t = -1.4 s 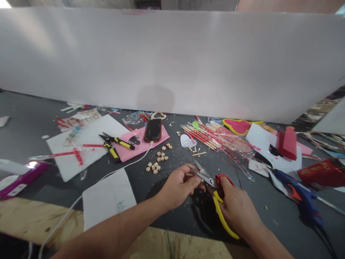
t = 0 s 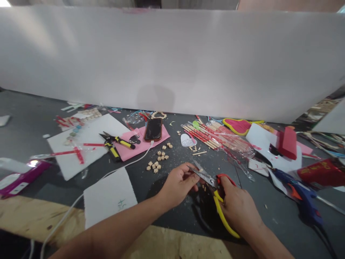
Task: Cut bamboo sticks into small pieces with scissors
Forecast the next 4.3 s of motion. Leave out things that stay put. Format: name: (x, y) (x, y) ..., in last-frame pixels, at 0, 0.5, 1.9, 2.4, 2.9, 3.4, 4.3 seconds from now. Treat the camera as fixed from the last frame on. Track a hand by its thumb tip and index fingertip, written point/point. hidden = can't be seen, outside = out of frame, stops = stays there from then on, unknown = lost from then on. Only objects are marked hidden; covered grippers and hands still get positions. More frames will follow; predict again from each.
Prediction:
left hand: (202, 173)/(200, 176) (201, 177)/(199, 177) (200, 182)/(199, 182) (201, 182)/(200, 182) (199, 176)/(196, 177) (201, 186)/(201, 184) (200, 176)/(200, 181)
right hand: (217, 192)/(217, 185) (210, 195)/(218, 186) (213, 194)/(218, 187) (218, 191)/(216, 187) (215, 190)/(218, 189) (213, 192)/(217, 186) (217, 195)/(213, 188)

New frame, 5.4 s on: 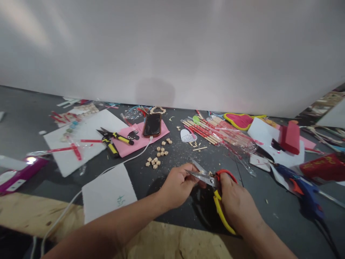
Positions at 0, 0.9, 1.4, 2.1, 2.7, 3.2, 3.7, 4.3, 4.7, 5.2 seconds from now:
short bamboo stick: (195, 173) (198, 172) (197, 166) (198, 170) (197, 170) (202, 172) (199, 167) (198, 171) (196, 171) (200, 171)
left hand: (200, 177)/(205, 184) (202, 174)/(205, 187) (202, 169)/(200, 173) (203, 173)/(206, 181) (200, 172)/(204, 188) (204, 174)/(205, 192) (203, 169)/(203, 176) (204, 174)/(206, 184) (201, 172)/(204, 187) (203, 172)/(202, 186)
right hand: (219, 188)/(218, 186) (223, 197)/(216, 186) (217, 188)/(219, 184) (207, 195)/(217, 182) (221, 193)/(215, 184) (223, 195)/(216, 188) (219, 186)/(222, 184) (209, 194)/(218, 181) (220, 189)/(218, 188) (221, 195)/(215, 186)

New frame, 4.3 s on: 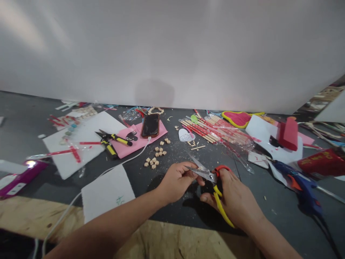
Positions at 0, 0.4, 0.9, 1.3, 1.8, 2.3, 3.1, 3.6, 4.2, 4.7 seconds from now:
scissors with red and yellow handles: (214, 179) (214, 183) (216, 188) (218, 182) (235, 171) (229, 170) (212, 177) (246, 175) (211, 174) (213, 175)
short bamboo stick: (195, 169) (193, 170) (197, 169) (197, 168) (192, 163) (189, 162) (191, 165) (190, 161) (187, 165) (189, 166)
left hand: (201, 172)/(203, 182) (198, 170)/(201, 185) (199, 170)/(199, 184) (195, 164)/(195, 170) (194, 163)/(194, 169) (189, 165)/(192, 167) (190, 164)/(193, 167) (191, 163)/(192, 164) (192, 165)/(185, 166) (193, 166)/(187, 167)
right hand: (207, 192)/(216, 179) (218, 186)/(216, 185) (219, 193)/(213, 184) (216, 188)/(220, 183) (228, 172)/(237, 173) (225, 172)/(232, 169) (216, 186)/(222, 176) (240, 185)/(247, 176) (211, 181)/(216, 172) (211, 181)/(216, 172)

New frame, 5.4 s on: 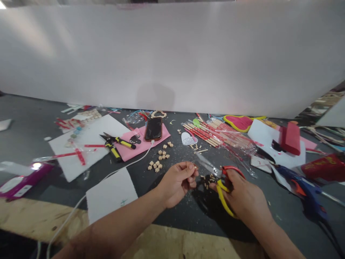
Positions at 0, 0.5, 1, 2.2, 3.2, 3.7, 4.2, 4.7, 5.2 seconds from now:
scissors with red and yellow handles: (220, 177) (238, 167) (236, 171) (233, 171) (233, 171) (235, 173) (234, 172) (267, 176) (276, 168)
short bamboo stick: (194, 168) (194, 166) (195, 165) (178, 165) (192, 170) (196, 174) (203, 182) (202, 180) (189, 162)
left hand: (195, 166)/(192, 171) (195, 165)/(194, 166) (195, 166)/(198, 163) (199, 182)/(207, 183) (188, 168)/(189, 170) (194, 177)/(197, 175) (201, 183)/(202, 182) (202, 183)/(204, 182) (196, 167)/(197, 169)
right hand: (219, 183)/(226, 181) (236, 176)/(244, 175) (238, 177)/(248, 179) (224, 180)/(215, 174) (241, 194)/(236, 187) (240, 186)/(239, 179) (239, 180)/(242, 170) (252, 186)/(258, 158) (257, 173)/(262, 155)

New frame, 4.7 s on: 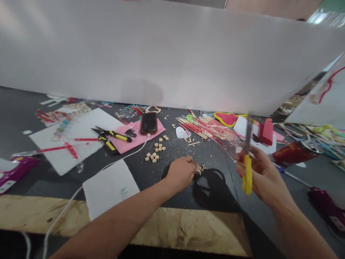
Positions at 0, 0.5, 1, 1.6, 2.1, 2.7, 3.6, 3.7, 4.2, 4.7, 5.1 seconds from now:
scissors with red and yellow handles: (247, 157) (254, 150) (252, 164) (209, 167) (210, 168) (215, 167) (227, 160) (226, 160) (224, 162) (222, 162) (221, 164)
short bamboo stick: (196, 165) (186, 150) (189, 154) (187, 151) (189, 153) (188, 152) (198, 167) (196, 164) (195, 164) (195, 160) (195, 157)
left hand: (196, 169)/(197, 169) (192, 154)/(192, 156) (197, 157)/(195, 159) (195, 158)/(193, 159) (195, 160)/(193, 160) (196, 155)/(194, 159) (193, 166)/(197, 167) (193, 166)/(194, 166) (192, 164)/(192, 166) (193, 165)/(193, 166) (194, 165)/(193, 166)
right hand: (237, 165)/(242, 144) (241, 155)/(244, 141) (241, 169)/(246, 157) (205, 175)/(207, 160) (203, 175)/(205, 161) (210, 170)/(211, 160) (219, 162)/(220, 155) (219, 163)/(219, 156) (217, 164)/(218, 157) (216, 166)/(217, 158) (215, 167)/(215, 158)

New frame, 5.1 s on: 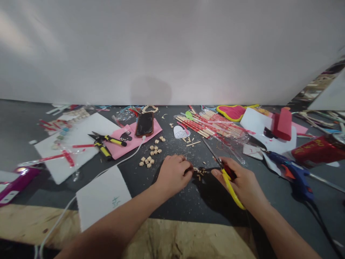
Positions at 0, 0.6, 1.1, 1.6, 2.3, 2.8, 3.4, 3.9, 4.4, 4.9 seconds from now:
scissors with red and yellow handles: (223, 169) (221, 171) (211, 175) (210, 177) (210, 177) (212, 178) stops
left hand: (192, 169)/(192, 170) (188, 156)/(188, 159) (193, 160)/(190, 162) (195, 163)/(192, 164) (194, 166)/(194, 169) (197, 169)/(195, 172) (194, 170)/(195, 173) (196, 169)/(196, 172) (199, 170)/(195, 168) (195, 172)/(194, 171)
right hand: (216, 173)/(216, 161) (211, 182)/(216, 161) (204, 188)/(207, 165) (207, 183)/(206, 166) (205, 187)/(206, 167) (208, 183)/(218, 170) (211, 182)/(215, 178) (213, 182)/(215, 179) (218, 181)/(217, 180) (213, 180)/(216, 179)

